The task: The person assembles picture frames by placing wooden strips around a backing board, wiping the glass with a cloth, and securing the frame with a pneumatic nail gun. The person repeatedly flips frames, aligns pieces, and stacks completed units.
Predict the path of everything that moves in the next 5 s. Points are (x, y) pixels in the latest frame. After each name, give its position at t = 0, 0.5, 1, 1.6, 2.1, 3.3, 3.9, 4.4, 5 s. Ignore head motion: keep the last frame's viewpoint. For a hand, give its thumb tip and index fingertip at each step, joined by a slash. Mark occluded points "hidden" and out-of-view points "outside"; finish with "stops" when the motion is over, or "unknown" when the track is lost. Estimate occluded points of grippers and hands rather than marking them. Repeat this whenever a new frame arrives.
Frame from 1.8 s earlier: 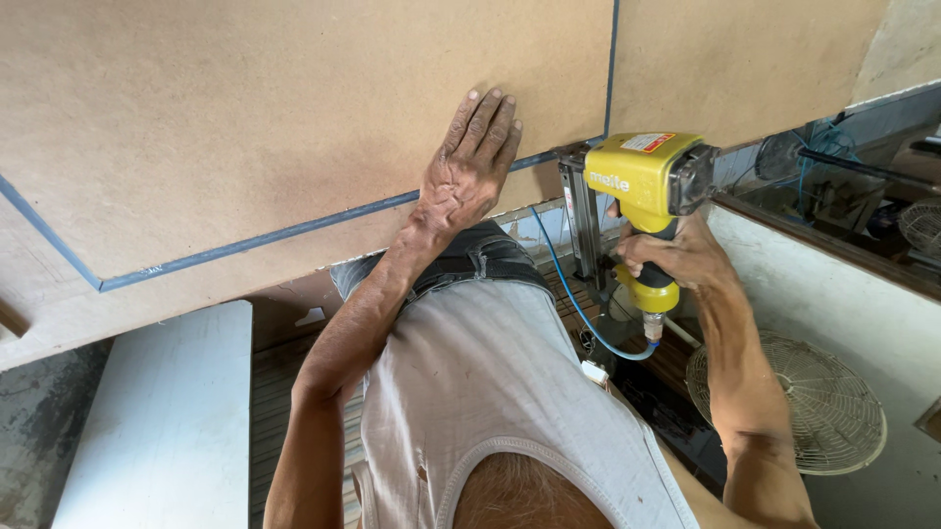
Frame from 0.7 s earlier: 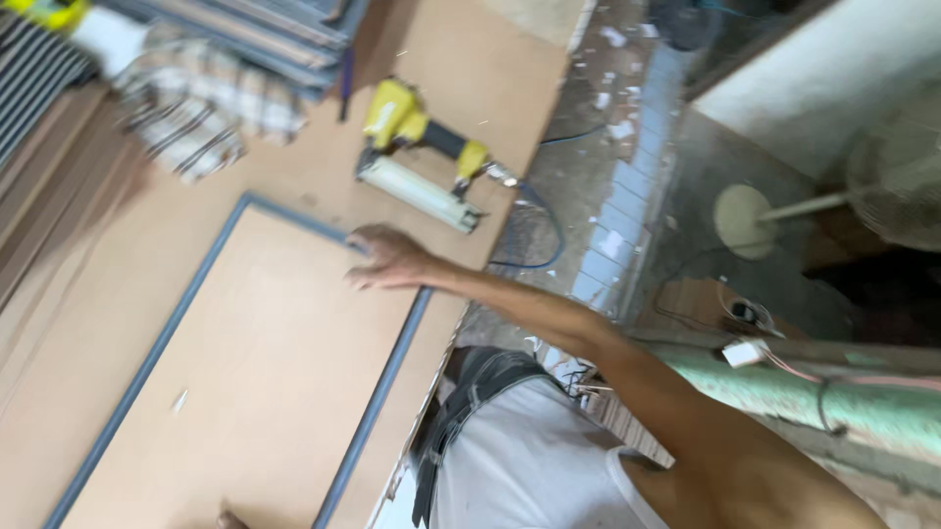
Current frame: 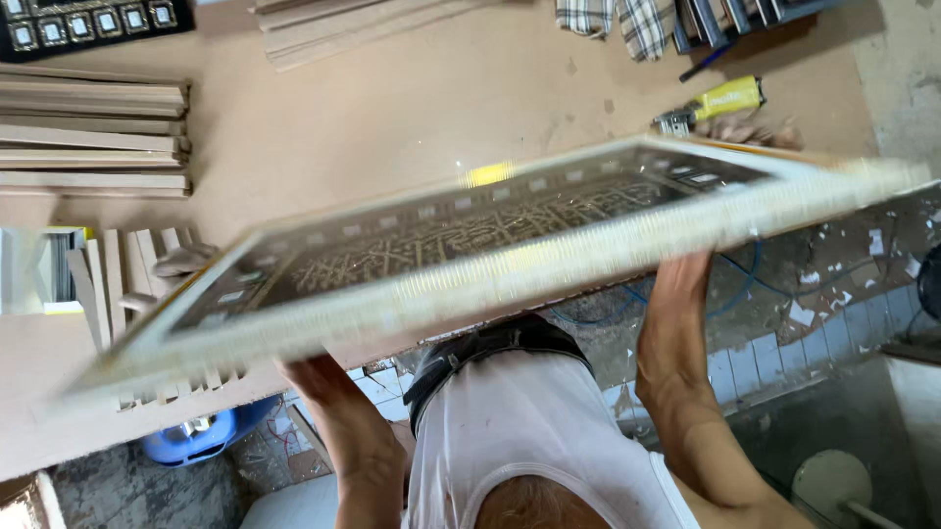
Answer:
framed gold calligraphy picture: (478, 242) (516, 210) (581, 216) (720, 79) outside outside stops
stack of black calligraphy panels: hidden hidden hidden hidden outside outside outside outside (359, 90)
left hand: (227, 308)/(255, 286) (338, 336)/(365, 310) (375, 312)/(402, 290) outside outside (409, 166)/(402, 151) outside outside (382, 138)/(389, 125)
right hand: (727, 144)/(715, 134) (647, 370)/(643, 366) (706, 358)/(706, 357) (856, 235)/(860, 239) (851, 59)/(855, 74) outside outside outside (660, 122)/(650, 68)

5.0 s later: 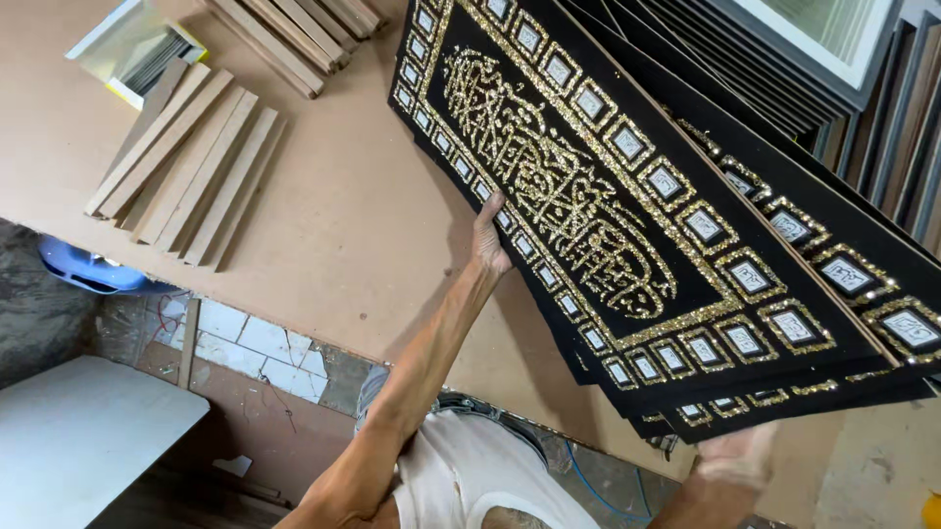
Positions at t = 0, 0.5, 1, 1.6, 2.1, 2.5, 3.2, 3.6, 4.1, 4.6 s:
stack of black calligraphy panels: (573, 206) (552, 226) (541, 232) (487, 283) (597, 356) outside outside outside outside outside
left hand: (500, 195)/(511, 188) (416, 175)/(382, 147) (419, 35)/outside (335, 76)/(330, 46) (529, 159)/(549, 125) (580, 318)/(604, 329) (429, 500)/(432, 492) (364, 414)/(363, 387) (379, 443)/(383, 425) (434, 443)/(445, 432)
right hand: (748, 401)/(759, 343) (654, 384)/(679, 372) (631, 432)/(670, 417) (613, 409)/(632, 388) (574, 397)/(597, 379) outside outside outside outside (518, 489)/(528, 483)

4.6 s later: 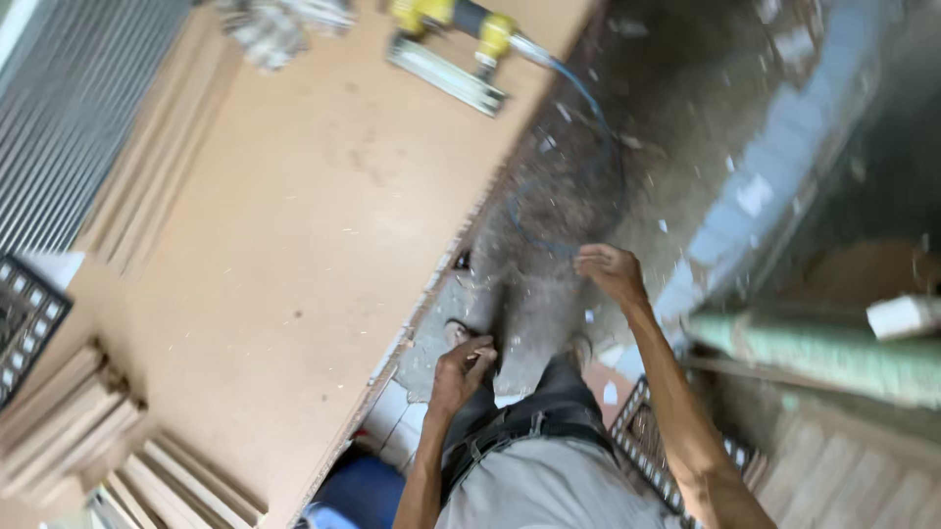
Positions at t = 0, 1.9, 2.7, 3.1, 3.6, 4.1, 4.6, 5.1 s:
yellow pneumatic nail gun: (451, 38) (451, 38) (451, 38) (451, 38) (471, 23) (495, 25) (460, 38) (459, 35)
grey frame with glass and white mat: hidden (72, 43) (257, 224) (306, 281) (291, 278) stops
long wooden strip: hidden hidden hidden hidden (177, 176) (209, 179) (244, 245) (278, 231)
left hand: (492, 353)/(489, 337) (302, 358)/(296, 359) (198, 400)/(207, 402) (297, 443)/(309, 460) (216, 263)/(204, 261) (210, 180)/(194, 177) (232, 269)/(234, 267) (267, 248)/(273, 245)
right hand: (574, 258)/(574, 244) outside (487, 160)/(454, 125) (469, 143)/(457, 119) outside (509, 10)/(514, 5) (464, 40)/(474, 19) (461, 34)/(470, 6)

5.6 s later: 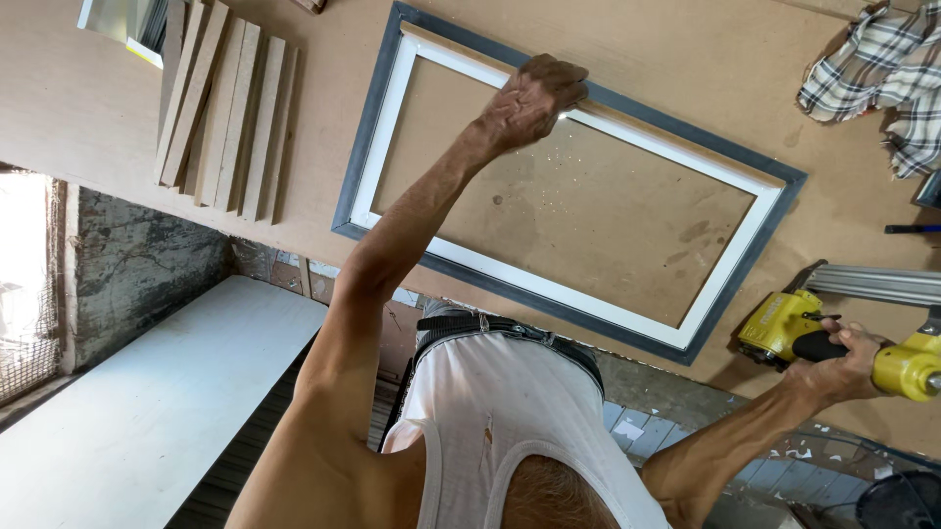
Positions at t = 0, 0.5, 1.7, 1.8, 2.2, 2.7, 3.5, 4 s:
yellow pneumatic nail gun: (838, 323) (853, 335) (780, 222) (778, 223) (764, 222) (634, 165) (502, 99) (493, 100)
long wooden strip: (591, 109) (582, 113) (565, 125) (565, 125) (566, 122) (581, 122) (573, 110) (578, 112)
left hand: (575, 93)/(590, 89) (628, 133)/(647, 129) (639, 154)/(650, 152) (639, 155)/(650, 152) (641, 151)/(650, 150) (587, 128)/(605, 128) (505, 96)/(514, 87) (514, 108)/(531, 97)
right hand: (864, 328)/(890, 337) (854, 342)/(885, 338) (749, 284)/(761, 285) (749, 286)/(760, 287) (727, 281)/(737, 284) (654, 240)/(673, 238) (566, 206)/(578, 203) (564, 219)/(579, 216)

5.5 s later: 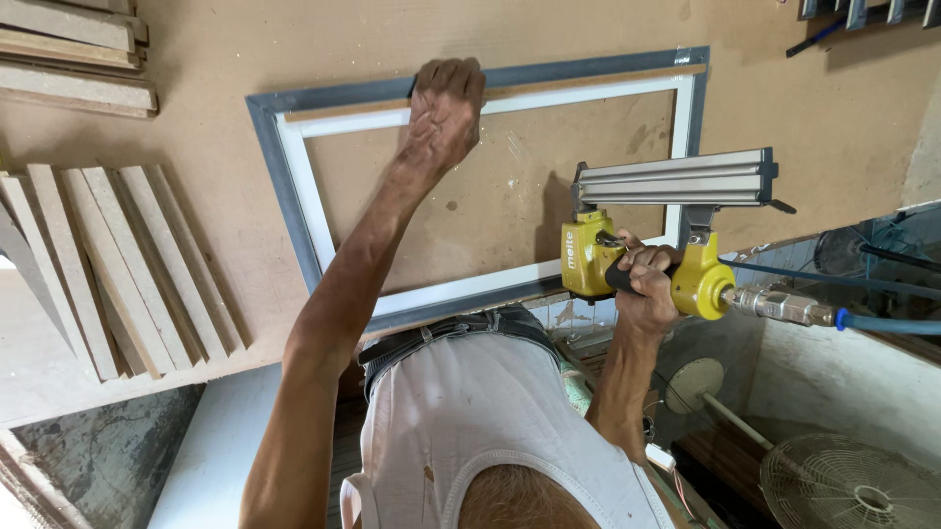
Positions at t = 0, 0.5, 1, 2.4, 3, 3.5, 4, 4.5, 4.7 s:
yellow pneumatic nail gun: (647, 242) (653, 221) (638, 176) (640, 200) (651, 241) (640, 224) (632, 230) stops
long wooden strip: (497, 93) (500, 110) (476, 99) stops
left hand: (470, 93)/(476, 80) (466, 135)/(476, 117) (245, 113)/(252, 89) unknown
right hand: (645, 271)/(657, 271) (654, 261)/(665, 258) (651, 197)/(657, 196) (647, 233)/(659, 219) (653, 277)/(665, 265) (646, 262)/(654, 264) (637, 270)/(645, 266) (634, 267)/(642, 268) (636, 269)/(644, 260)

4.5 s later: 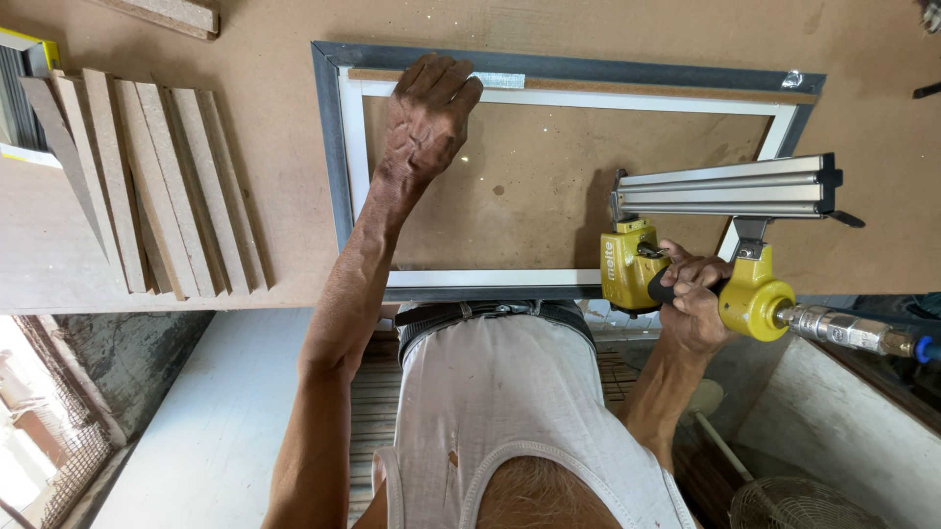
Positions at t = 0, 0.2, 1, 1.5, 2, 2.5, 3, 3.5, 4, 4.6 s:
yellow pneumatic nail gun: (695, 250) (699, 247) (698, 242) (700, 243) (709, 220) (719, 220) (706, 246) (705, 257) (703, 213) (698, 234)
silver strip of nails: (494, 81) (494, 79) (495, 77) (496, 75) (506, 66) (45, 87) (41, 133) stops
left hand: (462, 89)/(471, 83) (463, 88)/(472, 84) (471, 83)/(480, 80) (470, 81)/(479, 80) (489, 74)/(496, 64) (56, 87)/(64, 84) (422, 60)/(425, 41) (417, 58)/(418, 30) (295, 83)/(269, 72) (323, 103)/(299, 90)
right hand: (688, 293)/(697, 297) (690, 296)/(701, 289) (691, 287)/(703, 284) (689, 287)/(710, 272) (709, 257)/(722, 250) (713, 251)/(729, 240) (700, 284)/(722, 271) (695, 293)/(707, 291) (707, 247)/(723, 234) (695, 267)/(715, 252)

